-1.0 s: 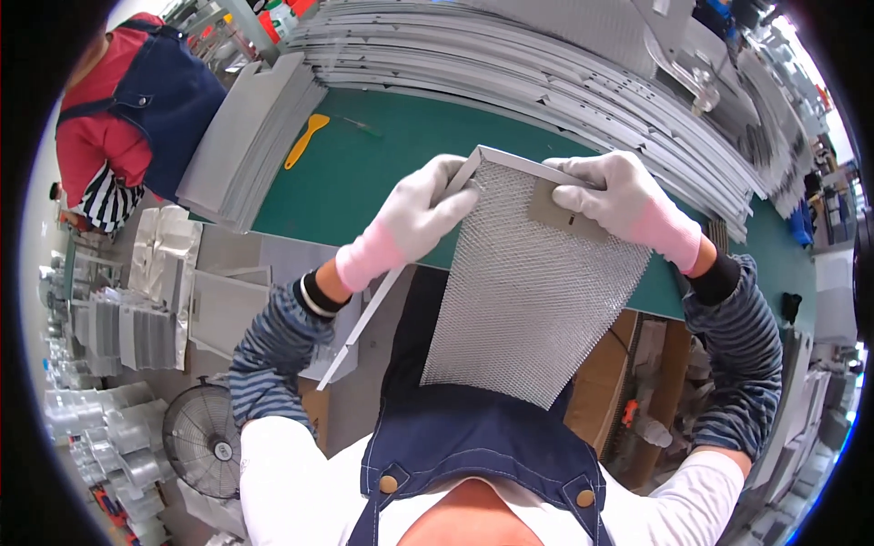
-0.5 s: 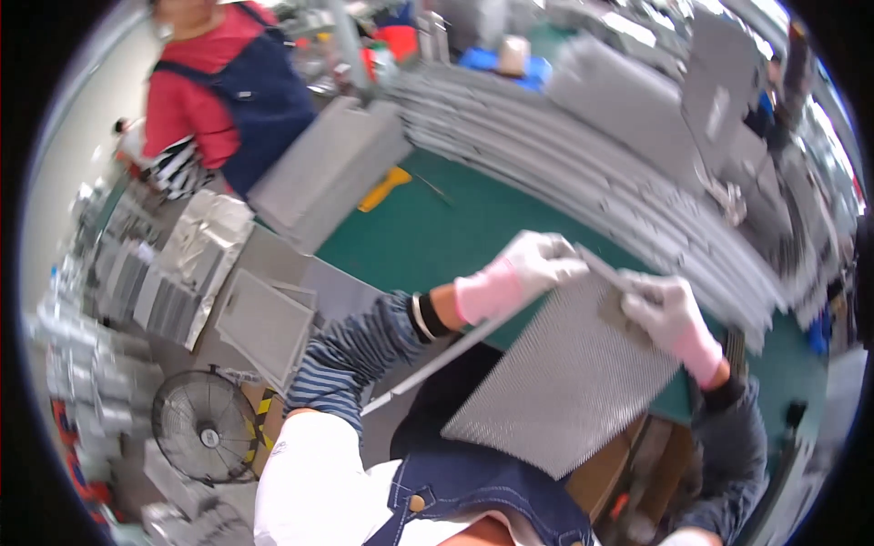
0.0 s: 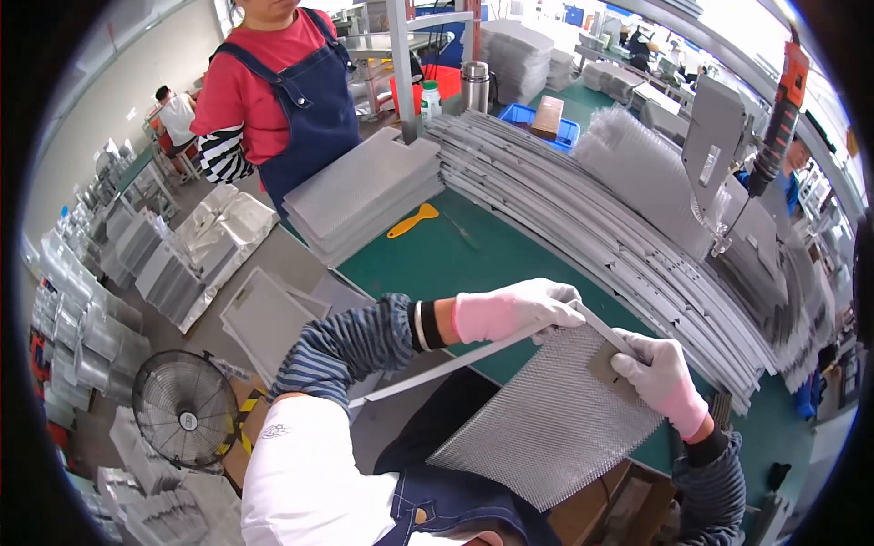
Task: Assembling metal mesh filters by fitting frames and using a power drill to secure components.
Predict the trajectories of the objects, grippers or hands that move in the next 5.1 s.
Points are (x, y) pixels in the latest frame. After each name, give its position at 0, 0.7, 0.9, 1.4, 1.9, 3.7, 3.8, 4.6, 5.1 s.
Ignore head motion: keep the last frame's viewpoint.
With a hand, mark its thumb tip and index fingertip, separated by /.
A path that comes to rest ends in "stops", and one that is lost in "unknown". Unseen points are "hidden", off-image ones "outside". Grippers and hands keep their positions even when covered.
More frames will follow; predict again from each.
metal mesh filter with aluminum frame: (550, 414) (567, 408) (565, 409) (584, 325) (523, 166) (444, 370) (447, 368) (436, 354) (428, 347)
left hand: (581, 320)/(574, 324) (545, 355)/(543, 359) (528, 376)/(524, 380) (490, 312)/(487, 321) (413, 180)/(437, 181) (520, 312)/(573, 328) (521, 318)/(574, 334) (547, 394)/(583, 402) (534, 355)/(570, 355)
right hand: (616, 361)/(611, 334) (619, 352)/(619, 333) (614, 354)/(613, 336) (693, 284)/(687, 273) outside/(612, 2) (529, 461)/(544, 457) (522, 458)/(541, 456) (540, 444)/(551, 438) (551, 443)/(563, 432)

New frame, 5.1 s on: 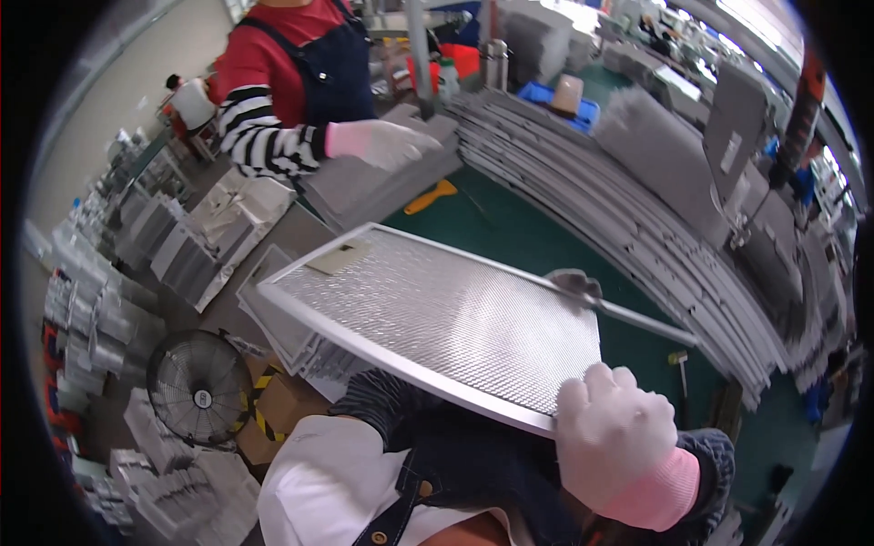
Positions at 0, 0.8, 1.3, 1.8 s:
metal mesh filter with aluminum frame: (444, 321) (521, 370) (503, 400) (514, 417)
left hand: (551, 333)/(587, 334) (460, 464)/(486, 453) (491, 355)/(479, 340) (559, 402)/(548, 388)
right hand: (566, 424)/(579, 413) (617, 429)/(607, 427) (591, 420)/(594, 405) (575, 420)/(573, 409)

